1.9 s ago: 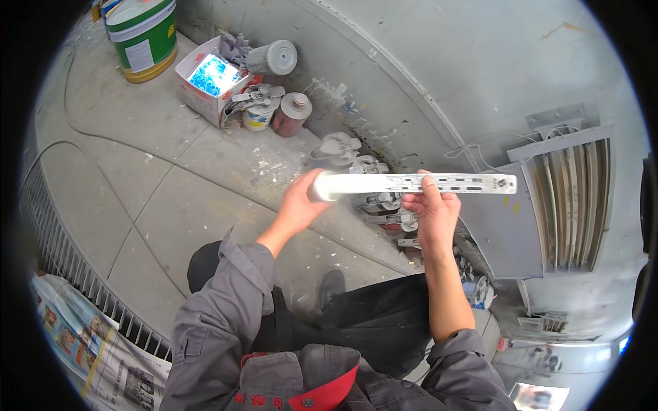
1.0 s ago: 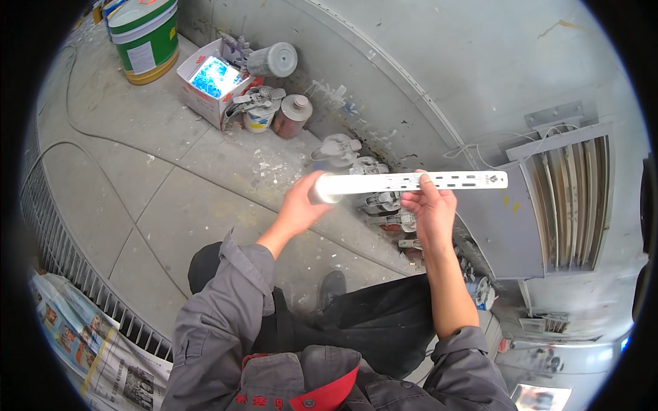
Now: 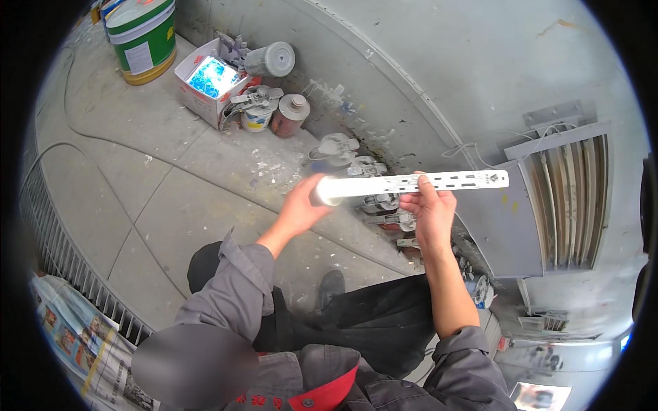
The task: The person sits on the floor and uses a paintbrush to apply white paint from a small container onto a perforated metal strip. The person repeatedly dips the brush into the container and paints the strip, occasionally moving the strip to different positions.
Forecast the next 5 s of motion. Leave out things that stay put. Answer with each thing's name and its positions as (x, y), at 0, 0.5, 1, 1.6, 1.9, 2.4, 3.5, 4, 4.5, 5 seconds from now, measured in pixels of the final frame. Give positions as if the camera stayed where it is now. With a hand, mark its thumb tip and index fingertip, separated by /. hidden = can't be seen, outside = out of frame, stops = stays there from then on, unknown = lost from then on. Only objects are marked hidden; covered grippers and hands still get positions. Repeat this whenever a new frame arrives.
perforated metal stirring strip: (419, 184) (408, 185) (414, 185) (405, 181) (409, 182) (430, 189) (411, 180) (426, 180) (406, 180) (434, 184)
right hand: (423, 176)/(415, 174) (379, 185)/(375, 178) (417, 177)/(410, 179) (376, 184)/(372, 181) (402, 175)/(395, 178) (414, 185)/(407, 179) (383, 181)/(376, 180) (428, 173)/(419, 169) (382, 178)/(375, 178) (428, 179)/(419, 173)

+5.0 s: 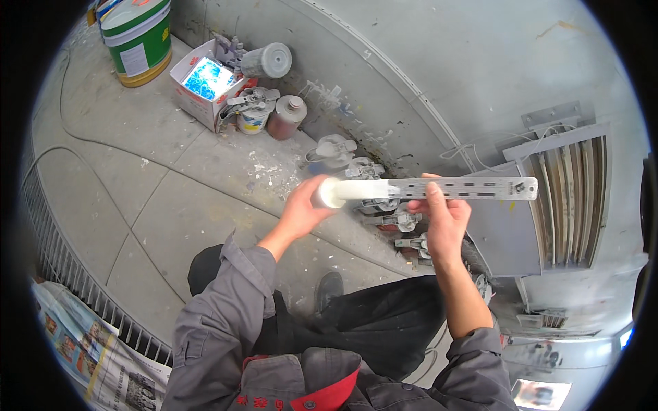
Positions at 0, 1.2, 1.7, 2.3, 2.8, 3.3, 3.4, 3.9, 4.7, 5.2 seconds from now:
small cup of white paint: (329, 193) (340, 200) (341, 211) (337, 199) (333, 196) (334, 194) (332, 192) (331, 192) (332, 194) (340, 196)
perforated metal stirring strip: (436, 188) (405, 185) (425, 193) (412, 191) (424, 188) (406, 180) (405, 181) (435, 189) (439, 185) (429, 171)
left hand: (333, 211)/(328, 177) (339, 217)/(339, 182) (338, 230)/(344, 194) (338, 217)/(335, 183) (337, 212)/(333, 181) (336, 211)/(331, 177) (334, 210)/(329, 176) (333, 210)/(329, 176) (336, 212)/(332, 177) (342, 216)/(337, 178)
right hand: (429, 183)/(421, 176) (371, 192)/(364, 183) (399, 206)/(388, 198) (388, 191)/(383, 186) (413, 184)/(406, 179) (381, 181)/(374, 179) (386, 179)/(377, 179) (427, 186)/(418, 178) (437, 181)/(428, 174) (399, 178)/(390, 172)

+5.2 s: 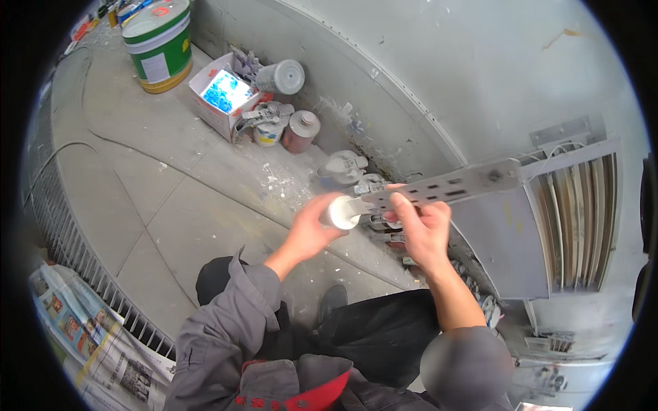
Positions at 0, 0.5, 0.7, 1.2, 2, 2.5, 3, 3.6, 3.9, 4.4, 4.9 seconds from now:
small cup of white paint: (342, 213) (506, 148) hidden hidden hidden hidden hidden hidden hidden hidden hidden
left hand: (344, 232)/(341, 195) (530, 216)/(482, 78) unknown

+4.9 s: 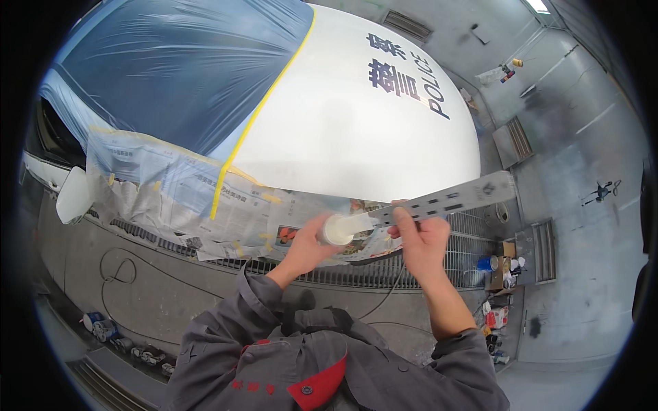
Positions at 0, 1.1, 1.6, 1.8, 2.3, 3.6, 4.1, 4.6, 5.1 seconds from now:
small cup of white paint: (336, 230) (342, 236) (350, 242) (350, 242) (354, 254) (347, 237) (342, 233) (326, 224) (317, 220)
perforated metal stirring strip: (429, 207) (394, 213) (404, 224) (413, 245) (421, 207) (415, 212) (404, 210) (401, 213) (380, 215)
left hand: (342, 248)/(337, 217) (347, 254)/(341, 222) (349, 262)/(351, 225) (348, 263)/(352, 228) (346, 274)/(360, 236) (352, 255)/(344, 223) (346, 251)/(338, 219) (332, 240)/(325, 211) (322, 233)/(316, 208)
right hand: (396, 211)/(390, 207) (361, 230)/(356, 222) (374, 240)/(364, 230) (373, 252)/(363, 242) (387, 237)/(375, 230) (383, 223)/(380, 224) (373, 218)/(373, 227) (407, 207)/(400, 207) (387, 212)/(378, 215)

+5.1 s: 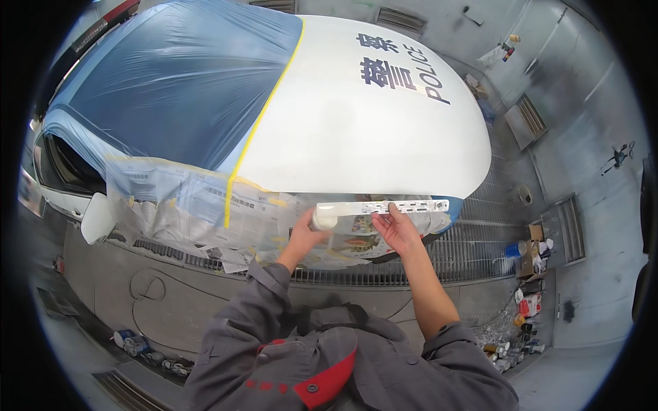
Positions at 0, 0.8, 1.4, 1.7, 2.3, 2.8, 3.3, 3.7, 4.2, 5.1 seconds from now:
small cup of white paint: (324, 219) (314, 218) (214, 274) (160, 330) (138, 377) (150, 386) (182, 375) (198, 371) stops
perforated metal stirring strip: (385, 208) (377, 194) (214, 230) (122, 318) (97, 372) (110, 380) (148, 375) (168, 374) (181, 384) (181, 386)
grey paint can with pouring lid: hidden hidden hidden hidden hidden (168, 368) (168, 368) (168, 368) (168, 368) (155, 327)
left hand: (329, 232)/(322, 208) (323, 231)/(315, 208) (226, 288)/(209, 262) (170, 337)/(153, 321) (143, 375)/(134, 379) (150, 379)/(149, 392) (182, 369)/(182, 381) (197, 365)/(198, 376) (200, 363)/(204, 375) (199, 362)/(204, 373)
right hand: (391, 203)/(383, 207) (383, 188)/(376, 191) (204, 248)/(207, 250) (131, 337)/(129, 335) (110, 384)/(111, 389) (126, 389)/(128, 388) (161, 379)/(164, 381) (179, 373)/(180, 377) (164, 352)/(168, 351) (158, 347)/(155, 337)

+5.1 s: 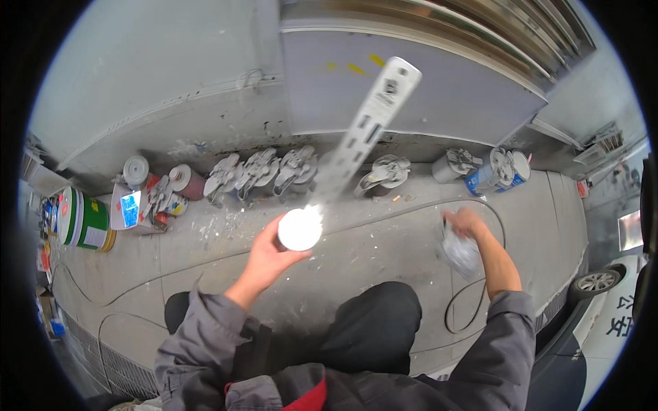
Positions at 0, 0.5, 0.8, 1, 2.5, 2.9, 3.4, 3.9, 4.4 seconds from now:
small cup of white paint: (299, 230) (311, 228) (313, 227) (311, 227) (312, 223) (290, 222) (260, 226) (205, 238) (168, 241)
perforated metal stirring strip: (360, 139) (374, 163) (379, 160) (372, 158) (371, 155) (339, 140) (278, 121) (217, 135) (165, 144)
grey paint can with pouring lid: (460, 250) (436, 247) (337, 226) (330, 225) (389, 211) (421, 224) (423, 166) stops
left hand: (305, 255)/(293, 216) (316, 247)/(307, 215) (318, 247)/(309, 215) (317, 246)/(307, 214) (318, 242)/(307, 209) (299, 241)/(283, 208) (282, 242)/(265, 207) (221, 255)/(204, 224) (184, 252)/(169, 226)
right hand: (447, 206)/(457, 223) (431, 217)/(454, 230) (317, 220)/(371, 224) (300, 217)/(359, 221) (432, 200)/(428, 207) (448, 212)/(439, 211) (418, 196)/(414, 198) (309, 193)/(314, 195) (269, 202)/(274, 209)

